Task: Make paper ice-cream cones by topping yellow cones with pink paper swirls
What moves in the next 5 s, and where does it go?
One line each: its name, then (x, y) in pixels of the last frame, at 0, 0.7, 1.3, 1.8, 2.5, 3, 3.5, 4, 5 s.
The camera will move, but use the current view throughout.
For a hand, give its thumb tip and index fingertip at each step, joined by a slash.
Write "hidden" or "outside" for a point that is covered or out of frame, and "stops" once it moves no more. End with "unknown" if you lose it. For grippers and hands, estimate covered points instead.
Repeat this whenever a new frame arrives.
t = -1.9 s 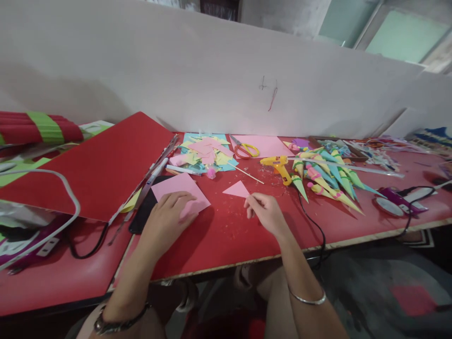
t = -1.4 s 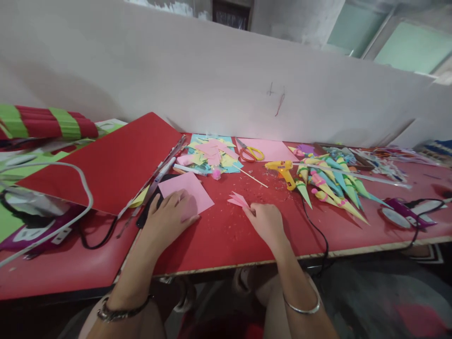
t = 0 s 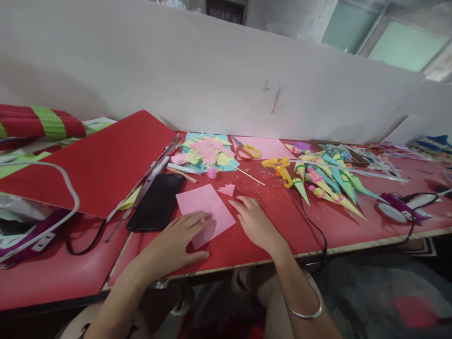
pink paper sheet: (206, 215) (224, 235) (220, 224) (242, 210) (249, 218) (244, 215) (242, 216) (233, 213) (227, 223)
left hand: (206, 251)/(213, 218) (209, 275)/(233, 252) (211, 240)/(226, 238) (229, 227)/(231, 209) (240, 234)/(254, 224) (243, 251)/(251, 250) unknown
right hand: (243, 215)/(230, 201) (255, 218)/(234, 209) (227, 250)/(219, 216) (251, 212)/(251, 185) (266, 200)/(268, 199) (268, 200)/(268, 199) (263, 203)/(259, 207) (252, 215)/(243, 215) (236, 223)/(238, 226)

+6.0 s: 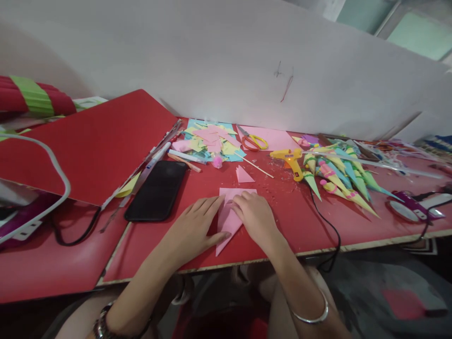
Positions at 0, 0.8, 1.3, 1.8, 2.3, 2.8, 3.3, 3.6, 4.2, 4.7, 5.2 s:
pink paper sheet: (230, 215) (230, 214) (230, 214) (229, 214) (230, 214) (231, 212) (234, 209) (234, 210) (240, 204) (227, 219) (231, 226)
left hand: (226, 233)/(224, 200) (225, 234)/(224, 202) (225, 239)/(222, 203) (222, 244)/(228, 213) (221, 249)/(227, 214) (221, 248)/(228, 212) (219, 247)/(227, 213) (219, 248)/(226, 212) (217, 213)/(224, 214) (207, 223)/(220, 212) (214, 240)/(225, 239)
right hand: (233, 206)/(233, 207) (233, 204)/(233, 203) (233, 204)/(234, 204) (233, 203)/(233, 204) (235, 204)/(236, 201) (228, 237)/(229, 200) (262, 201)/(265, 179) (254, 207)/(251, 198) (246, 214)/(244, 203) (241, 219)/(230, 221) (244, 236)/(233, 237)

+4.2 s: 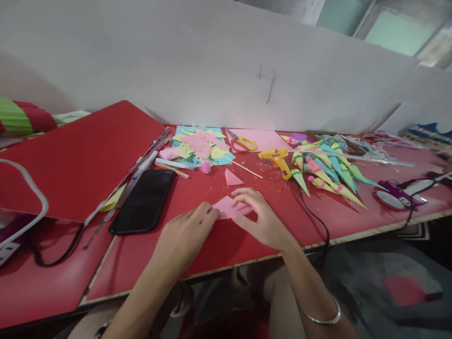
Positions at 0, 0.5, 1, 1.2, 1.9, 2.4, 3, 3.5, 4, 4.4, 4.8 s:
pink paper sheet: (228, 208) (216, 225) (221, 231) (221, 224) stops
left hand: (206, 220)/(214, 219) (196, 230)/(210, 218) (204, 247)/(216, 245) (214, 242)/(210, 245) (210, 242)/(202, 245) (203, 238)/(200, 228) (175, 256)/(208, 254) (168, 263)/(202, 255) (166, 261)/(201, 254) (166, 264)/(198, 258) (197, 241)/(202, 240)
right hand: (234, 218)/(232, 207) (230, 223)/(219, 227) (234, 241)/(223, 242) (227, 235)/(228, 238) (228, 231)/(233, 234) (226, 227)/(236, 230) (227, 226)/(234, 225) (211, 242)/(221, 203) (236, 226)/(238, 202) (260, 208)/(245, 198) (225, 238)/(215, 224)

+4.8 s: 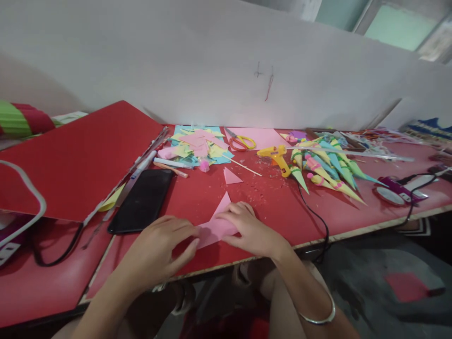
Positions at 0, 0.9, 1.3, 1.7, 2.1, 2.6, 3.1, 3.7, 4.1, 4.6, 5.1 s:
pink paper sheet: (219, 222) (231, 226) (224, 231) (223, 232) (217, 236) (216, 231) (213, 222) (207, 215) (212, 192) (202, 189) (180, 195)
pink rectangular paper strip: hidden hidden hidden hidden hidden hidden (235, 217) (231, 206) (239, 194) (236, 196) (235, 198)
left hand: (195, 240)/(201, 239) (220, 210)/(220, 193) (213, 208)/(209, 223) (214, 207)/(201, 226) (208, 204)/(197, 223) (208, 202)/(197, 221) (205, 202)/(191, 222) (195, 197)/(192, 208) (196, 195)/(189, 180) (217, 203)/(215, 194) (199, 194)/(200, 214)
right hand: (223, 236)/(213, 222) (235, 212)/(235, 224) (237, 209)/(236, 211) (229, 204)/(234, 217) (224, 208)/(230, 226) (227, 206)/(234, 224) (233, 203)/(246, 219) (231, 208)/(237, 220) (240, 196)/(249, 213) (238, 197)/(248, 216) (242, 195)/(251, 215)

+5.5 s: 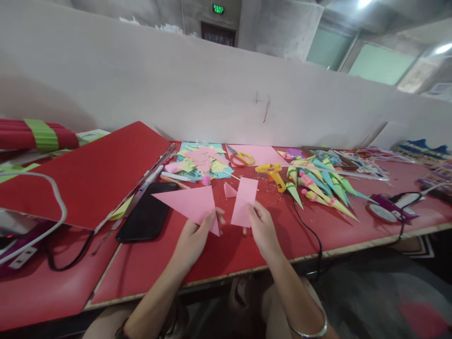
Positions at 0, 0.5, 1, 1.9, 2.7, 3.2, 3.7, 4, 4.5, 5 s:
pink paper sheet: (194, 205) (203, 200) (218, 199) (219, 234) (229, 240) (249, 212) (207, 221) (205, 231) (206, 229) (215, 230)
pink rectangular paper strip: (244, 202) (231, 157) hidden hidden hidden hidden hidden hidden hidden hidden
left hand: (215, 211)/(220, 216) (209, 208)/(206, 223) (209, 211)/(204, 226) (213, 228)/(216, 230) (216, 231)/(218, 237) (199, 217)/(203, 217) (204, 217)/(208, 193) (214, 222)/(215, 196) (211, 224)/(216, 196) (220, 231)/(223, 201)
right hand: (247, 204)/(245, 215) (227, 163)/(226, 163) (220, 149)/(219, 146) (233, 220)/(231, 227) (225, 225)/(226, 240) (264, 197)/(260, 206) (220, 233)/(228, 204) (214, 261)/(216, 239) (215, 261)/(218, 242) (216, 261)/(226, 232)

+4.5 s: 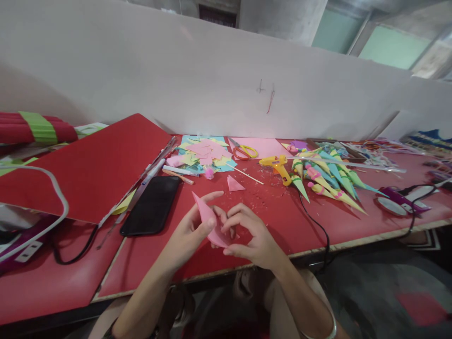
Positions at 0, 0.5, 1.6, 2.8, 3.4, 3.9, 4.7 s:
pink paper sheet: (210, 223) (219, 225) (222, 248) (225, 243) (224, 245) (223, 246) (220, 247)
left hand: (215, 218)/(219, 189) (225, 225)/(227, 194) (206, 230)/(213, 213) (210, 250)/(199, 268) (209, 249)/(198, 267) (195, 264)/(215, 259) (167, 284)/(205, 276)
right hand: (220, 256)/(222, 237) (221, 256)/(231, 226) (240, 248)/(227, 247) (241, 236)/(249, 248) (240, 236)/(250, 247) (237, 235)/(248, 245) (232, 248)/(226, 247)

